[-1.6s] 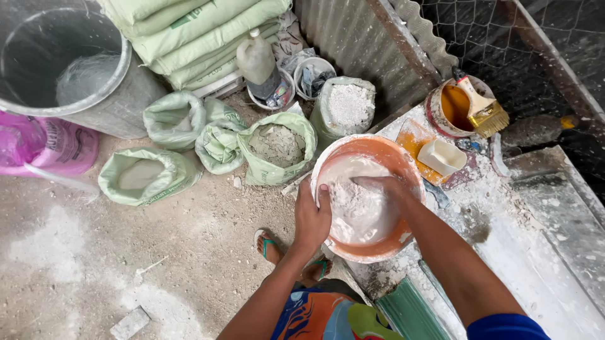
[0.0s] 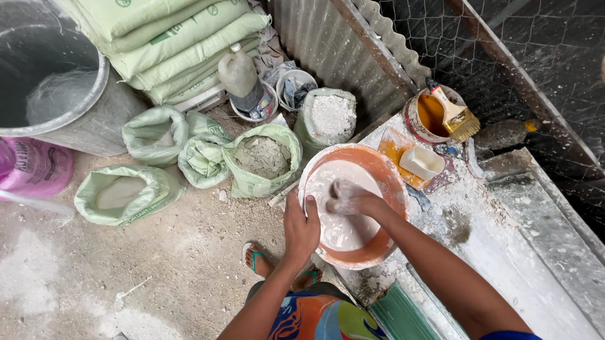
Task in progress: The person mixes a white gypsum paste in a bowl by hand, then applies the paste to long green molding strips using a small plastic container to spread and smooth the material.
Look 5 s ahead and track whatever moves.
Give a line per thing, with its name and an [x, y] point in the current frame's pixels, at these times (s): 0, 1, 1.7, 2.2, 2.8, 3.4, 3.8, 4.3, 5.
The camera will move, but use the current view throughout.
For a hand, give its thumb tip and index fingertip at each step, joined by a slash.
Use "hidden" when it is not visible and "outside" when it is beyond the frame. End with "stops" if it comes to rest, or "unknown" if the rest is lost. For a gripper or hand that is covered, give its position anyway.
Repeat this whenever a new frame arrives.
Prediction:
right hand: [325, 217]/[339, 211] [351, 192]/[343, 189] [333, 189]/[336, 196] [315, 219]/[323, 225] [336, 213]/[346, 210] [320, 220]/[322, 214] [326, 213]/[332, 214] [316, 221]/[317, 225] [336, 226]/[338, 224]

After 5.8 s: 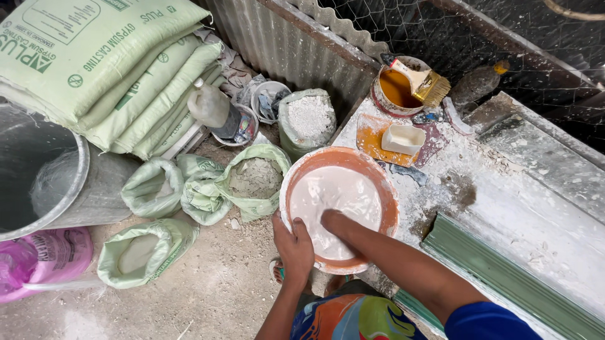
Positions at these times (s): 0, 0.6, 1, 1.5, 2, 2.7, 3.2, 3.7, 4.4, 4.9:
right hand: [322, 227]/[326, 229] [327, 217]/[332, 211] [324, 236]/[324, 233] [336, 227]/[344, 222] [335, 222]/[330, 210] [338, 240]/[332, 233] [327, 239]/[332, 235] [342, 215]/[347, 219] [352, 246]/[348, 244] [344, 234]/[359, 235]

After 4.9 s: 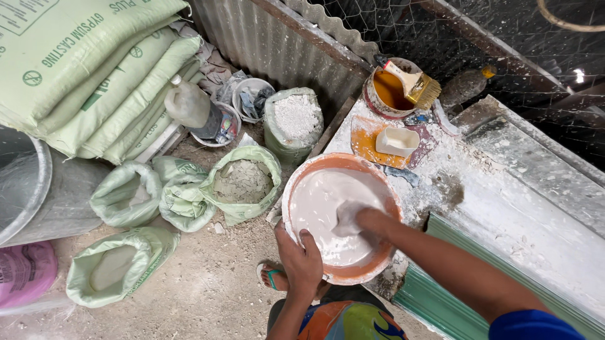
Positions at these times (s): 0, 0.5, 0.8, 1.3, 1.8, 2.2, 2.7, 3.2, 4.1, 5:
right hand: [338, 234]/[352, 235] [319, 229]/[320, 230] [320, 225]/[323, 221] [338, 237]/[340, 237] [319, 247]/[324, 238] [331, 220]/[337, 224] [329, 242]/[343, 245] [310, 242]/[317, 244] [355, 251]/[349, 242] [318, 250]/[324, 251]

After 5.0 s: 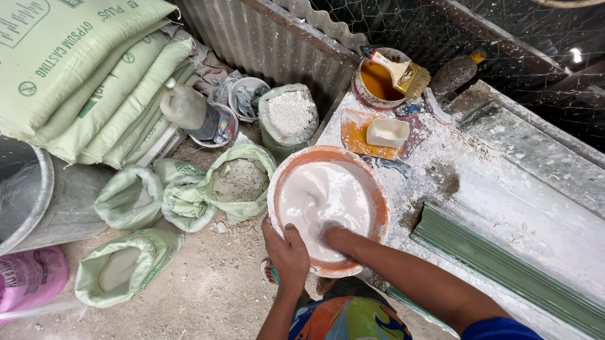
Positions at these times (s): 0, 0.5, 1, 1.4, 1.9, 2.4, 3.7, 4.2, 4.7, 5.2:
right hand: [317, 245]/[324, 245] [318, 223]/[301, 200] [334, 243]/[337, 247] [326, 240]/[325, 239] [336, 239]/[330, 233] [343, 251]/[342, 246] [341, 245]/[348, 247] [318, 232]/[313, 226] [306, 225]/[309, 223] [332, 245]/[331, 239]

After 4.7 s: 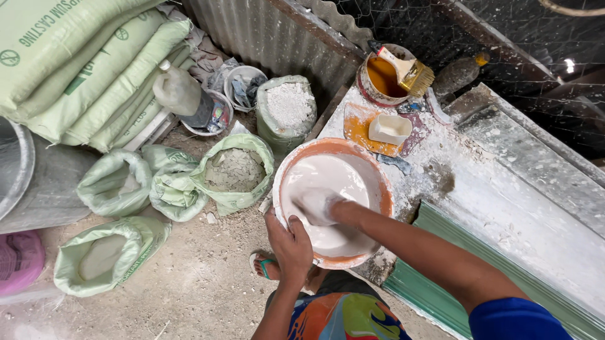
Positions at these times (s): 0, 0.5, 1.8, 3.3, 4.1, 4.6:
left hand: [292, 224]/[280, 211] [288, 223]/[276, 210] [287, 220]/[279, 209] [287, 204]/[279, 180] [283, 209]/[278, 185] [282, 208]/[276, 184]
right hand: [304, 217]/[307, 216] [326, 239]/[325, 233] [318, 219]/[318, 211] [300, 214]/[298, 206] [321, 227]/[320, 219] [307, 231]/[306, 219]

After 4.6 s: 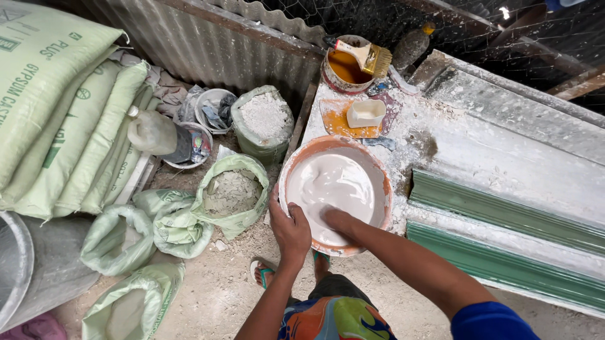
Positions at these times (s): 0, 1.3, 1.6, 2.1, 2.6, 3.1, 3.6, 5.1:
small white plastic container: [366, 113] [366, 113] [366, 113] [366, 113] [366, 113] [366, 113] [363, 112] [305, 194]
left hand: [290, 211]/[278, 191] [292, 214]/[279, 193] [292, 214]/[278, 193] [293, 213]/[280, 193] [292, 213]/[279, 192] [285, 163]/[262, 144] [354, 108]/[345, 97] [312, 200]/[301, 188]
right hand: [316, 227]/[312, 216] [324, 202]/[315, 191] [316, 233]/[307, 221] [322, 224]/[315, 203] [326, 240]/[322, 229] [324, 178]/[330, 187] [406, 196]/[406, 194] [446, 231]/[446, 233]

